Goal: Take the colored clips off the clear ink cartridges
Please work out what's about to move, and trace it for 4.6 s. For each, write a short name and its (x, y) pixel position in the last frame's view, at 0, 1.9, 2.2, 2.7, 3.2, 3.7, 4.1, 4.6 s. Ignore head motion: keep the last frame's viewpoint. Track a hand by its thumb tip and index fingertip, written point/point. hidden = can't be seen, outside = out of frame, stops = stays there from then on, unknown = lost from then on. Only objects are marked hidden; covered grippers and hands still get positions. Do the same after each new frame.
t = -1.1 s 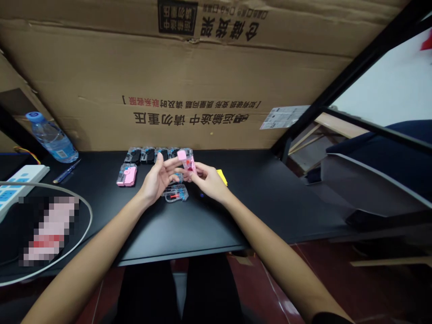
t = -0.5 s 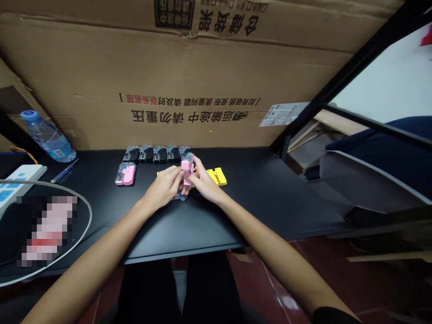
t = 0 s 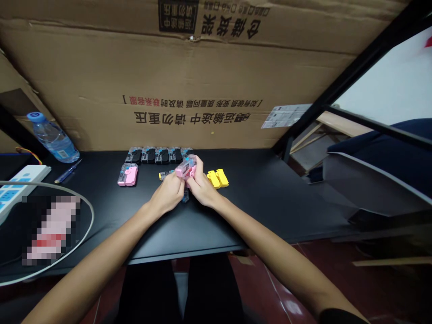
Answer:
clear cartridge with pink tip: (186, 167) (210, 149) (181, 166) (176, 168) (160, 160) (165, 165) (167, 166) (168, 169)
pink clip: (192, 168) (219, 156) (198, 168) (188, 171) (206, 172) (199, 182) (204, 179) (211, 179)
left hand: (183, 177)/(190, 180) (190, 160)/(192, 164) (184, 160)/(184, 158) (179, 160)/(179, 156) (163, 155)/(162, 150) (170, 162)/(166, 159) (171, 164)/(168, 160) (172, 166)/(169, 163)
right hand: (186, 174)/(187, 154) (211, 161)/(217, 139) (194, 174)/(190, 153) (187, 175)/(183, 154) (203, 174)/(197, 169) (197, 185)/(193, 178) (199, 181)/(197, 173) (206, 177)/(206, 173)

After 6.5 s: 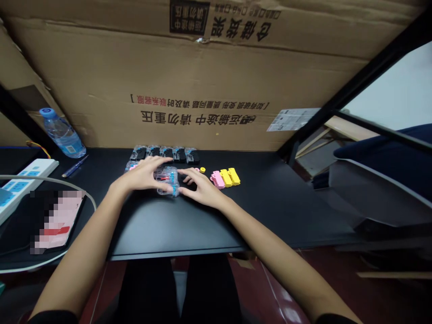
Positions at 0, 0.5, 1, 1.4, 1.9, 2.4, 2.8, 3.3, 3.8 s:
clear cartridge with pink tip: (130, 167) (134, 168) (183, 168) (191, 167) (181, 174) (179, 173) (187, 167) (203, 180) (201, 191)
pink clip: hidden (136, 173) (185, 176) (193, 178) (194, 175) (193, 175) (198, 176) (214, 167) (207, 172)
left hand: (171, 183)/(171, 160) (141, 172)/(129, 165) (189, 175)/(183, 164) (188, 169)/(187, 164) (190, 170)/(189, 163) (187, 171)/(187, 163) (187, 162)/(187, 154) (195, 177)/(200, 174) (199, 181)/(194, 193)
right hand: (179, 190)/(175, 172) (186, 181)/(180, 172) (192, 169)/(189, 172) (190, 175)/(190, 164) (195, 169)/(191, 170) (184, 188)/(181, 163) (186, 179)/(187, 154) (206, 160)/(204, 171) (196, 168)/(202, 176)

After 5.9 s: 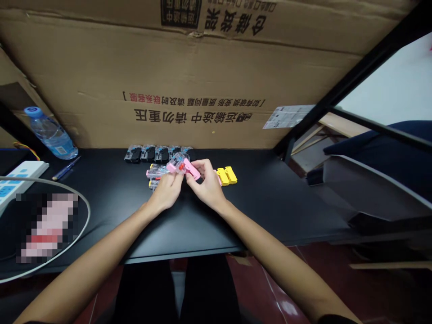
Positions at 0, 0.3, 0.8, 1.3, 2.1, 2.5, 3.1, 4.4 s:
clear cartridge with pink tip: (178, 163) (180, 162) (180, 162) (205, 147) (213, 145) (212, 145) (212, 145) (182, 161)
pink clip: (192, 170) (191, 170) (190, 171) (211, 161) (217, 160) (216, 160) (218, 158) (198, 166)
small pink round pin: (193, 169) (193, 169) (193, 169) (193, 169) (194, 168) (196, 171) (201, 174) (201, 174)
left hand: (184, 171)/(185, 180) (183, 173)/(186, 181) (183, 174)/(183, 184) (182, 163)/(182, 174) (197, 166)/(187, 167) (188, 172)/(191, 174) (189, 172)/(191, 173) (176, 156)/(180, 158)
right hand: (186, 174)/(189, 165) (188, 174)/(185, 155) (187, 175)/(186, 153) (206, 160)/(212, 141) (211, 156)/(218, 140) (212, 156)/(215, 139) (212, 156)/(218, 138) (195, 170)/(191, 151)

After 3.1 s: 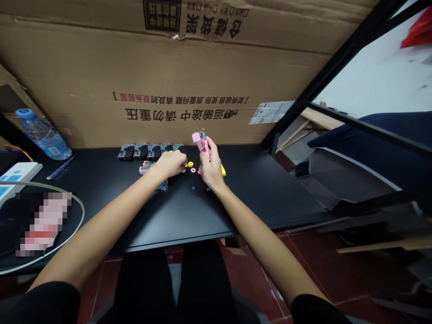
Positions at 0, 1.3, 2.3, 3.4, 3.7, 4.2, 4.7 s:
clear cartridge with pink tip: (200, 140) (173, 157) (166, 161) (164, 152) (161, 151) (160, 149) (175, 162)
pink clip: (207, 153) (188, 160) (182, 165) (196, 165) (200, 165) (195, 171) (196, 173)
left hand: (181, 167)/(184, 168) (166, 151)/(172, 154) (173, 154)/(172, 159) (166, 151)/(164, 143) (163, 150)/(160, 142) (160, 148)/(159, 147) (171, 159)/(172, 157)
right hand: (201, 151)/(206, 134) (186, 164)/(182, 147) (180, 169)/(179, 162) unknown

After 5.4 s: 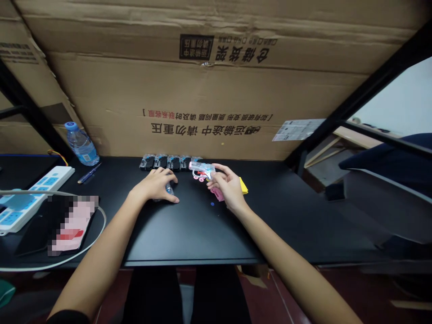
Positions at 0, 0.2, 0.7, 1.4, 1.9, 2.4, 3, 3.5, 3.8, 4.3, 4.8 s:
clear cartridge with pink tip: hidden hidden (155, 178) (154, 177) (153, 178) (153, 179) (150, 177) (148, 176) (158, 176) (177, 181) (173, 180)
clear cartridge with pink tip: (202, 170) (195, 176) (191, 177) (189, 178) (175, 192) (147, 195) (138, 209) (130, 215) (151, 212) (185, 199) (175, 192)
clear cartridge with yellow tip: (167, 189) (157, 192) (157, 193) (156, 194) (155, 191) hidden hidden hidden hidden hidden (151, 189)
left hand: (178, 202)/(177, 185) (171, 200)/(172, 178) (154, 200)/(158, 172) (157, 190)/(158, 171) (165, 197)/(170, 176) (158, 172)/(160, 171) (156, 182)/(157, 172) (146, 181)/(147, 169) (164, 182)/(169, 171) (183, 186)/(187, 176) (160, 190)/(161, 174)
right hand: (210, 172)/(211, 166) (203, 176)/(205, 171) (202, 177)/(204, 171) (201, 179)/(204, 171) (188, 189)/(191, 182) (159, 194)/(164, 186) (156, 201)/(153, 192) (148, 210)/(145, 205) (169, 208)/(164, 203) (195, 201)/(192, 194) (178, 197)/(172, 182)

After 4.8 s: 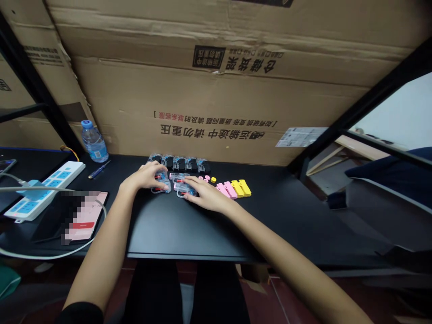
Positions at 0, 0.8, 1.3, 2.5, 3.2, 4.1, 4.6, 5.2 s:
clear cartridge with pink tip: (180, 178) (164, 174) stops
clear cartridge with pink tip: (185, 189) (166, 185) stops
clear cartridge with yellow tip: (160, 177) (148, 174) (139, 172) (145, 172) stops
clear cartridge with yellow tip: (160, 186) (142, 187) stops
clear cartridge with black clip: (203, 167) (193, 164) (208, 165) (203, 171) (198, 173) (205, 185) (211, 201) (208, 206)
left hand: (167, 188)/(167, 173) (162, 172)/(163, 167) (162, 189)/(165, 176) (201, 174)/(198, 172) (193, 169)/(193, 176) (202, 182)/(208, 179) (208, 192)/(200, 202) (207, 195)/(205, 202)
right hand: (184, 196)/(178, 181) (190, 171)/(187, 163) (211, 166)/(209, 162) (197, 182)/(205, 161) (207, 172)/(203, 164) (207, 171)/(207, 178) (209, 173)/(215, 185) (204, 179)/(213, 190)

